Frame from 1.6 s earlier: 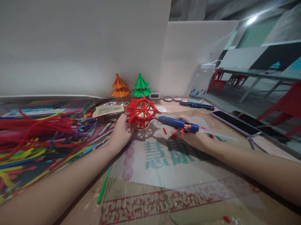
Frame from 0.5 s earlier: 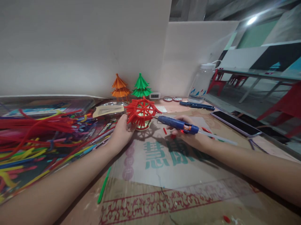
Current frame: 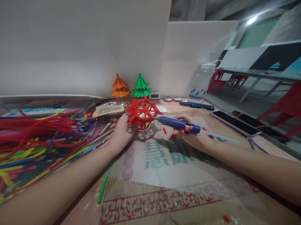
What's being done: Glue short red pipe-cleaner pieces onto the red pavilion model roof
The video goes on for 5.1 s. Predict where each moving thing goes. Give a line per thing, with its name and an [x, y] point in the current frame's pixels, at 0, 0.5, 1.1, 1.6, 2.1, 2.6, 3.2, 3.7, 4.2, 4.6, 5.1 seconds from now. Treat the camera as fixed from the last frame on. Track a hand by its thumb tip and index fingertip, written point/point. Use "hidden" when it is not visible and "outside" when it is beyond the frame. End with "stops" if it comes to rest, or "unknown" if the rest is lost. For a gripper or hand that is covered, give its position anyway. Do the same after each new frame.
blue hot glue gun: [179, 124] [179, 124] [178, 124] [177, 132] [178, 127] [178, 128] [178, 128] [178, 127] [177, 127] [186, 107] [169, 98]
left hand: [137, 124]/[137, 117] [137, 124]/[137, 116] [137, 123]/[136, 118] [138, 123]/[137, 114] [139, 124]/[137, 116] [140, 124]/[138, 116] [140, 124]/[139, 116] [140, 125]/[139, 116] [139, 125]/[138, 115] [140, 124]/[139, 124] [136, 127]/[139, 122]
right hand: [170, 131]/[175, 122] [170, 131]/[174, 122] [170, 131]/[173, 123] [170, 139]/[170, 129] [170, 135]/[169, 123] [170, 134]/[168, 123] [169, 134]/[170, 123] [169, 134]/[170, 123] [169, 133]/[170, 123] [179, 112]/[178, 118] [167, 103]/[169, 103]

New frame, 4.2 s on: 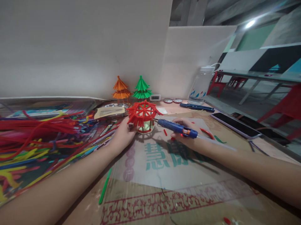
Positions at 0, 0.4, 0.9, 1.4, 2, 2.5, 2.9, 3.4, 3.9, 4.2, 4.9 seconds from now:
red pipe-cleaner pavilion model: [143, 117] [145, 118] [144, 120] [146, 118] [145, 118] [146, 119] [147, 119] stops
blue hot glue gun: [177, 128] [186, 109] [169, 100] [168, 104] [171, 103] stops
short red pipe-cleaner piece: [165, 133] [165, 133] [165, 133] [165, 133] [164, 127] [164, 123] stops
left hand: [140, 126]/[139, 117] [141, 126]/[140, 125] [137, 129]/[140, 123] [145, 130]/[145, 122] [145, 128]/[144, 122] [143, 128]/[143, 120] [145, 128]/[144, 118] [144, 129]/[143, 120] stops
right hand: [170, 134]/[170, 125] [179, 113]/[178, 119] [167, 104]/[170, 105] [169, 110]/[171, 106] [168, 133]/[165, 136] [165, 125]/[164, 126] [165, 122]/[166, 126] [163, 124]/[165, 129] [161, 123]/[165, 129] [164, 120]/[164, 129] [161, 123]/[165, 131]

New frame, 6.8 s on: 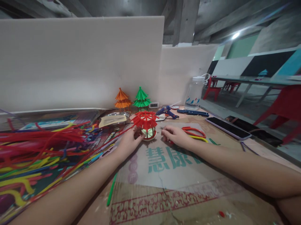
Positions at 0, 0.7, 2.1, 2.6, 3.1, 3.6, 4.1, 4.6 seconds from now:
left hand: [145, 134]/[145, 132] [138, 134]/[141, 129] [142, 136]/[145, 130] [147, 138]/[146, 129] [147, 136]/[145, 129] stops
right hand: [161, 132]/[163, 136] [161, 134]/[162, 138] [160, 137]/[159, 139] [160, 137]/[159, 139] [160, 138]/[159, 140] [179, 139]/[173, 136] [174, 131]/[176, 135] [170, 120]/[171, 111]

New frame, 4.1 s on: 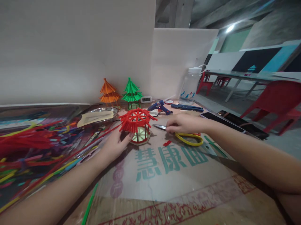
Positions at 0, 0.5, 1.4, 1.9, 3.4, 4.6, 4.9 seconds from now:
red pipe-cleaner pavilion model: [138, 125] [138, 125] [133, 122] [131, 119] stops
blue hot glue gun: [159, 106] [159, 106] [172, 122] [167, 129] stops
left hand: [135, 132]/[134, 131] [134, 134]/[134, 129] [133, 131]/[131, 124] [129, 130]/[127, 124] [128, 131]/[127, 124] [130, 129]/[128, 122] [130, 130]/[129, 122]
right hand: [167, 129]/[169, 133] [163, 115]/[164, 106] [162, 126]/[161, 127] [159, 136]/[163, 133] [159, 135]/[163, 130] [159, 136]/[163, 132] [160, 135]/[162, 129]

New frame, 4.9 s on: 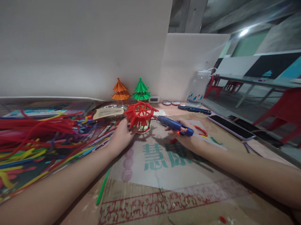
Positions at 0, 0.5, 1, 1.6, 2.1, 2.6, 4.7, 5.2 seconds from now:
red pipe-cleaner pavilion model: [141, 116] [142, 116] [142, 117] [141, 117] [142, 119] [144, 120] [144, 120] [147, 120]
blue hot glue gun: [174, 126] [175, 127] [175, 126] [173, 126] [186, 102] [166, 105] [170, 105] [170, 105]
short red pipe-cleaner piece: [173, 141] [173, 141] [173, 141] [173, 141] [173, 141] [173, 141] [164, 127] [162, 125]
left hand: [140, 125]/[138, 118] [139, 126]/[137, 122] [139, 127]/[137, 122] [140, 125]/[138, 119] [139, 125]/[139, 123] [140, 126]/[142, 123] [142, 128]/[141, 121] [142, 129]/[142, 120]
right hand: [168, 131]/[169, 126] [167, 132]/[169, 124] [167, 132]/[169, 124] [167, 131]/[169, 125] [181, 105]/[180, 113] [167, 108]/[169, 110] [168, 130]/[161, 129] [164, 129]/[168, 138]

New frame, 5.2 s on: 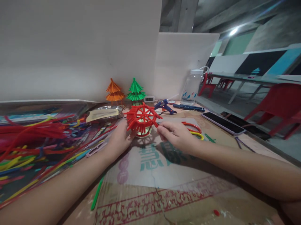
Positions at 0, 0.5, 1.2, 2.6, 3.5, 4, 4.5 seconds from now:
right hand: [158, 128]/[163, 137] [156, 129]/[162, 138] [152, 129]/[154, 134] [157, 126]/[158, 124] [164, 106]/[166, 113] [161, 115]/[166, 117] [160, 123]/[157, 124]

